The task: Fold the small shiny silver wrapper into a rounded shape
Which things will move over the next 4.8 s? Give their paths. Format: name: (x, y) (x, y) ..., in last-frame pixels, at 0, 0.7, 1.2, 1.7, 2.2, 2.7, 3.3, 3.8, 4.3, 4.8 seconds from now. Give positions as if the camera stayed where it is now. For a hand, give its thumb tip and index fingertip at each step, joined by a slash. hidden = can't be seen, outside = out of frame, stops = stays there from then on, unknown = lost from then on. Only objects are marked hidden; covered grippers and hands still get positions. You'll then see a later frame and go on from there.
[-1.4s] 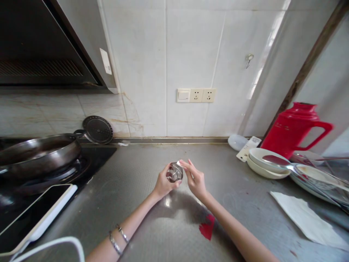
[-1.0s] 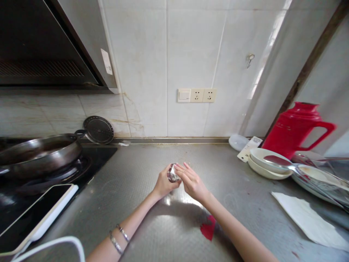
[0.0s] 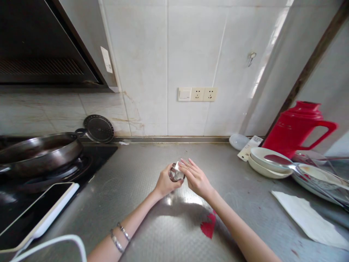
left hand: (182, 181)/(178, 167) (181, 178)/(177, 166) (182, 175)/(179, 167) (183, 177)/(180, 168) (183, 181)/(181, 169) (184, 177)/(181, 169) (178, 171)/(180, 174) (181, 194)/(170, 160) (184, 190)/(176, 168) (185, 189)/(176, 168)
right hand: (190, 174)/(176, 170) (189, 174)/(179, 170) (186, 173)/(177, 168) (187, 171)/(180, 165) (187, 171)/(180, 165) (185, 167)/(180, 162) (174, 180)/(177, 160) (174, 178)/(176, 162) (181, 169)/(176, 166) (182, 176)/(174, 171)

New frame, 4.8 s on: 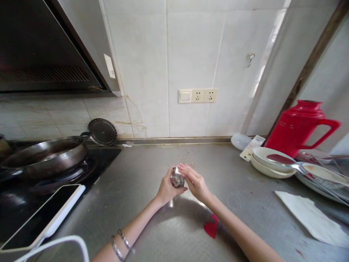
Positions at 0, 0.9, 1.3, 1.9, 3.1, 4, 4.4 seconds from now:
small folded white wipe: (178, 170) (179, 170) (178, 169) (180, 169) (176, 174) (174, 178) (177, 174)

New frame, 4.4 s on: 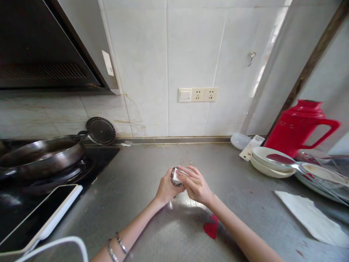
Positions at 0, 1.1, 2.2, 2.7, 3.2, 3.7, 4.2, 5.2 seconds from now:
small folded white wipe: (176, 174) (178, 173) (181, 172) (180, 171) (176, 173) (180, 170) (178, 172) (178, 167)
right hand: (185, 182)/(175, 178) (187, 179)/(178, 175) (187, 176)/(180, 172) (188, 177)/(179, 174) (188, 178)/(178, 176) (189, 175)/(180, 173) (188, 178)/(178, 177) (186, 176)/(179, 168)

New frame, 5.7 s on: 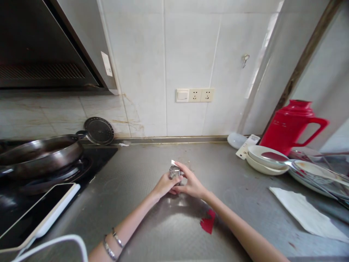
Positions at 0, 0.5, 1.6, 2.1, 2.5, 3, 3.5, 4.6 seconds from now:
small folded white wipe: (173, 162) (175, 163) (175, 170) (172, 173) (174, 170) (173, 170) (174, 171) (175, 167)
left hand: (183, 176)/(181, 174) (184, 187)/(176, 163) (179, 186)/(175, 166) (178, 186)/(173, 166) (176, 187)/(173, 166) (178, 187)/(174, 168) (179, 188)/(176, 168) (183, 185)/(176, 170)
right hand: (176, 188)/(174, 164) (173, 179)/(174, 163) (185, 178)/(172, 174) (183, 181)/(171, 177) (185, 177)/(172, 172) (184, 175)/(173, 171) (185, 176)/(174, 174) (182, 174)/(175, 169)

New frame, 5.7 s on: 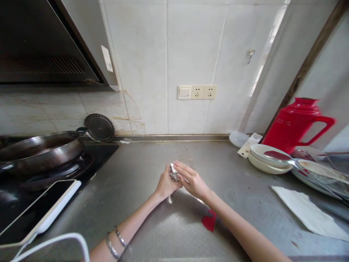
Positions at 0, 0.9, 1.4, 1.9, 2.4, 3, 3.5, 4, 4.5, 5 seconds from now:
small folded white wipe: (173, 169) (173, 171) (179, 164) (179, 166) (178, 166) (180, 166) (181, 166) (179, 166) (176, 171) (176, 172)
right hand: (179, 176)/(172, 166) (178, 177)/(172, 171) (182, 168)/(177, 164) (183, 167)/(177, 166) (182, 168)/(176, 166) (184, 170)/(178, 168) (185, 169)/(179, 166) (186, 169)/(178, 166) (184, 175)/(175, 170) (185, 177)/(175, 172)

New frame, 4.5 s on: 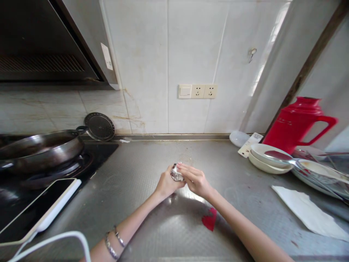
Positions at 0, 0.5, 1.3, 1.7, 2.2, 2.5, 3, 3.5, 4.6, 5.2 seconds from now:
small shiny silvery faceted object: (177, 173) (177, 173) (179, 173) (177, 169) (177, 169) (175, 167) (173, 166) (175, 168) (177, 174) (178, 176)
small folded white wipe: (176, 170) (176, 171) (178, 166) (179, 165) (181, 163) (179, 164) (180, 162) (177, 158) (180, 163) (177, 169)
left hand: (185, 182)/(180, 169) (184, 183)/(181, 169) (187, 182)/(182, 170) (187, 177)/(182, 170) (186, 177)/(182, 171) (185, 174)/(180, 167) (184, 173)/(179, 166) (183, 171)/(180, 170) (185, 186)/(178, 163) (185, 187)/(178, 163)
right hand: (185, 174)/(175, 170) (186, 176)/(175, 171) (185, 170)/(178, 166) (186, 174)/(179, 169) (187, 169)/(180, 165) (186, 174)/(179, 167) (185, 170)/(179, 165) (176, 184)/(178, 158) (182, 166)/(177, 163) (184, 174)/(177, 169)

